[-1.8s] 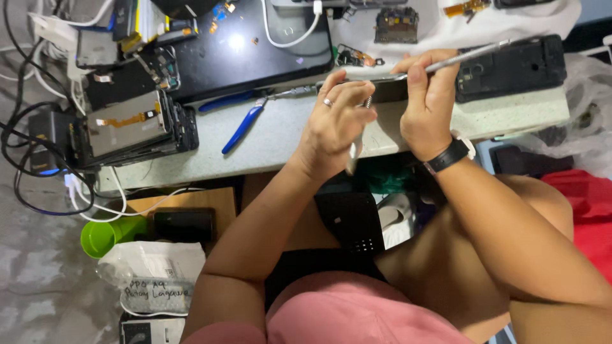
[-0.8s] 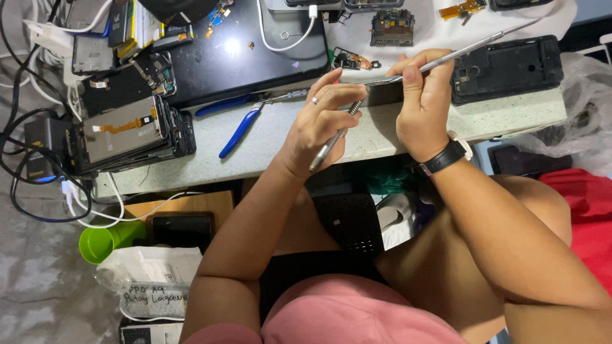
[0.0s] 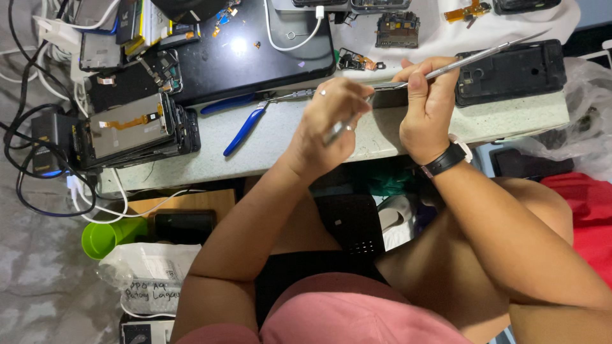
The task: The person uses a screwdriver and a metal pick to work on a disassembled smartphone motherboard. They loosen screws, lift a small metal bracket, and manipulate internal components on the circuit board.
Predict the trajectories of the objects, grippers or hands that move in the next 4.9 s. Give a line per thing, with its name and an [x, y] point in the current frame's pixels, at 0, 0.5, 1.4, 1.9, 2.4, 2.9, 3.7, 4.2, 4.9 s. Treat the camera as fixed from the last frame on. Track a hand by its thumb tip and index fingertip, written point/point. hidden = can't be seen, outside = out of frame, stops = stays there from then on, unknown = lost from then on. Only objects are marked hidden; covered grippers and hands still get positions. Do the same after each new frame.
opened smartphone with exposed motherboard: [392, 91] [391, 93] [391, 94] [389, 97] [387, 96] [381, 98] [374, 94] stops
metal blade tool with ribbed handle: [346, 120] [363, 153] [333, 78] [334, 76] [333, 80] [337, 82] [319, 125] [337, 143] [343, 131]
double-ended metal pry pick: [467, 60] [463, 61] [462, 67] [452, 65] [471, 76] [437, 102] [426, 79] [424, 68] [422, 74]
left hand: [353, 117]/[363, 107] [373, 129]/[363, 136] [364, 86]/[354, 77] [362, 90]/[348, 77] [362, 88]/[350, 77] [363, 89]/[349, 77] [349, 115]/[339, 112] [354, 120]/[348, 122] [348, 117]/[356, 108]
right hand: [415, 72]/[419, 76] [414, 74]/[418, 76] [412, 77]/[416, 79] [408, 85]/[411, 87] [417, 91]/[435, 82] [388, 96]/[406, 97] [384, 85]/[397, 87] [384, 76]/[396, 75] [388, 79]/[399, 79]

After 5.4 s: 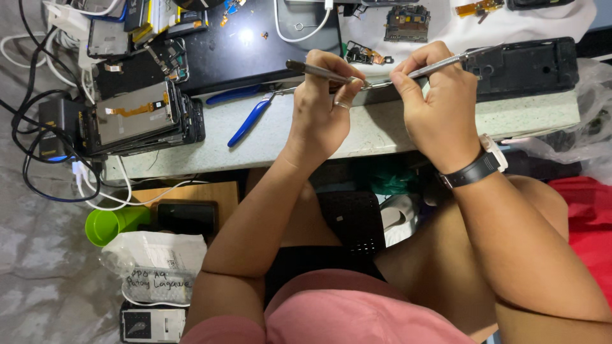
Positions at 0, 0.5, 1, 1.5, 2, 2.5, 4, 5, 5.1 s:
opened smartphone with exposed motherboard: [382, 89] [384, 99] [375, 111] [375, 113] [375, 111] [392, 80] [383, 74] stops
metal blade tool with ribbed handle: [325, 74] [339, 139] [349, 178] [350, 179] [352, 177] [321, 62] [305, 105] [319, 26] [315, 28]
double-ended metal pry pick: [436, 66] [437, 114] [420, 174] [413, 179] [423, 173] [459, 69] [469, 59] [472, 74] [476, 73]
left hand: [360, 82]/[344, 71] [363, 122]/[355, 120] [369, 158]/[356, 160] [370, 159]/[358, 161] [370, 156]/[361, 157] [360, 72]/[339, 50] [336, 90]/[316, 88] [335, 60]/[325, 36] [336, 60]/[324, 38]
right hand: [400, 76]/[412, 75] [398, 106]/[409, 104] [394, 151]/[402, 144] [396, 154]/[403, 154] [397, 149]/[408, 146] [410, 71]/[422, 77] [424, 60]/[438, 70] [428, 68]/[435, 76] [432, 69]/[439, 73]

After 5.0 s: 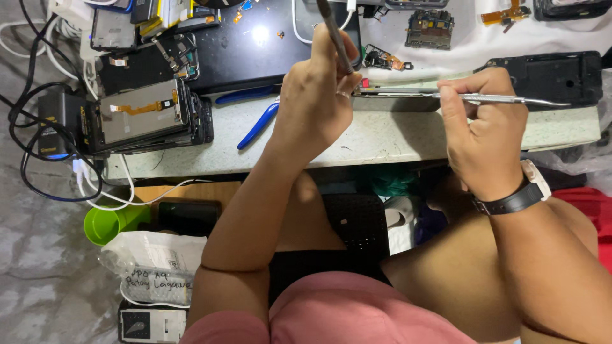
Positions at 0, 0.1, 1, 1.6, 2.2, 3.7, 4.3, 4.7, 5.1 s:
opened smartphone with exposed motherboard: [402, 96] [401, 97] [400, 96] [395, 94] [388, 95] [385, 100] stops
metal blade tool with ribbed handle: [337, 40] [332, 42] [333, 72] [335, 72] [321, 112] [316, 94] [309, 98] [286, 107] [295, 96]
double-ended metal pry pick: [492, 98] [497, 99] [483, 91] [413, 106] [417, 93] [408, 98] [410, 91] [406, 90] [407, 96]
left hand: [350, 74]/[344, 52] [350, 75]/[342, 53] [351, 92]/[335, 66] [355, 91]/[338, 71] [344, 109]/[326, 102] [336, 99]/[321, 87] [333, 99]/[315, 86] [310, 104]/[291, 99] [324, 102]/[305, 89]
right hand: [447, 89]/[452, 97] [451, 91]/[458, 95] [427, 85]/[442, 88] [377, 98]/[389, 99] [372, 92]/[385, 96] stops

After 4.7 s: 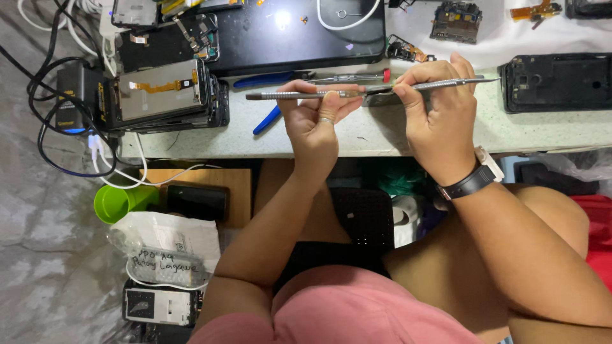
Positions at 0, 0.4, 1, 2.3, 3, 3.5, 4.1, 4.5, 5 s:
opened smartphone with exposed motherboard: [411, 92] [412, 93] [414, 99] [425, 124] [425, 122] stops
metal blade tool with ribbed handle: [308, 95] [319, 83] [322, 73] [359, 196] [358, 194] [357, 189] [354, 190] [343, 192] [342, 132]
double-ended metal pry pick: [437, 84] [438, 91] [442, 93] [430, 192] [419, 193] [420, 189] [430, 185] [423, 185] [420, 185]
left hand: [334, 93]/[314, 86] [348, 91]/[330, 77] [352, 89]/[337, 72] [378, 176]/[364, 183] [381, 183]/[376, 172] [380, 172]/[375, 162] [380, 176]/[373, 165] [370, 177]/[363, 167] [368, 131]/[365, 130]
right hand: [398, 83]/[411, 87] [400, 86]/[411, 91] [402, 93]/[412, 99] [405, 176]/[412, 165] [401, 172]/[411, 161] [404, 163]/[411, 157] [408, 163]/[414, 157] [405, 164]/[410, 157] [403, 161]/[409, 155]

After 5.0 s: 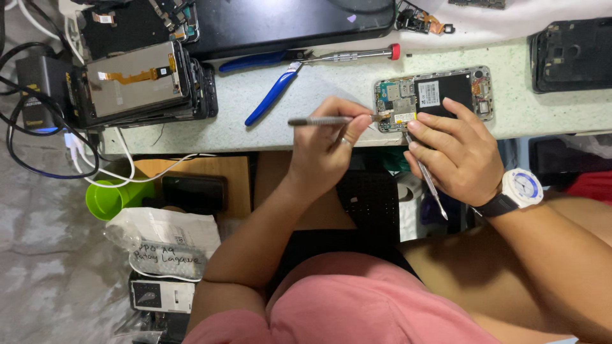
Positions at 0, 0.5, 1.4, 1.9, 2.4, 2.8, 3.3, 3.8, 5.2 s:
metal blade tool with ribbed handle: [337, 120] [360, 177] [375, 174] [378, 173] [366, 173] [375, 174] [378, 170] [362, 155] [361, 155]
left hand: [367, 119]/[363, 117] [385, 155]/[378, 142] [394, 152]/[381, 154] [395, 145]/[383, 153] [389, 153]/[381, 148] [391, 153]/[379, 157] [393, 145]/[381, 153] [368, 160]/[362, 159] [367, 146]/[363, 150]

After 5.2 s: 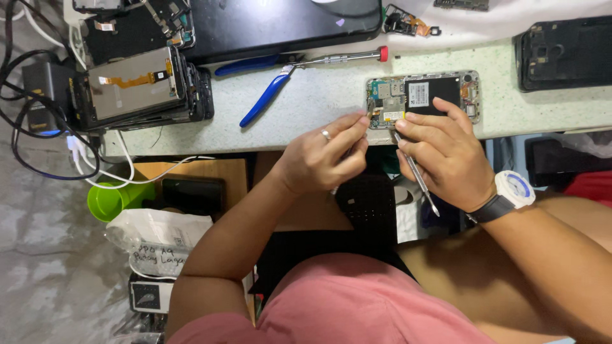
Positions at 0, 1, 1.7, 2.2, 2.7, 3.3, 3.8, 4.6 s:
metal blade tool with ribbed handle: [352, 154] [343, 165] [330, 143] [332, 134] [309, 110] [356, 170] [367, 165] [339, 139]
left hand: [358, 146]/[353, 149] [357, 151]/[352, 151] [359, 132]/[348, 131] [361, 128]/[343, 132] [349, 103]/[339, 106] [368, 149]/[365, 148] [382, 141]/[374, 149] [358, 115]/[357, 111]

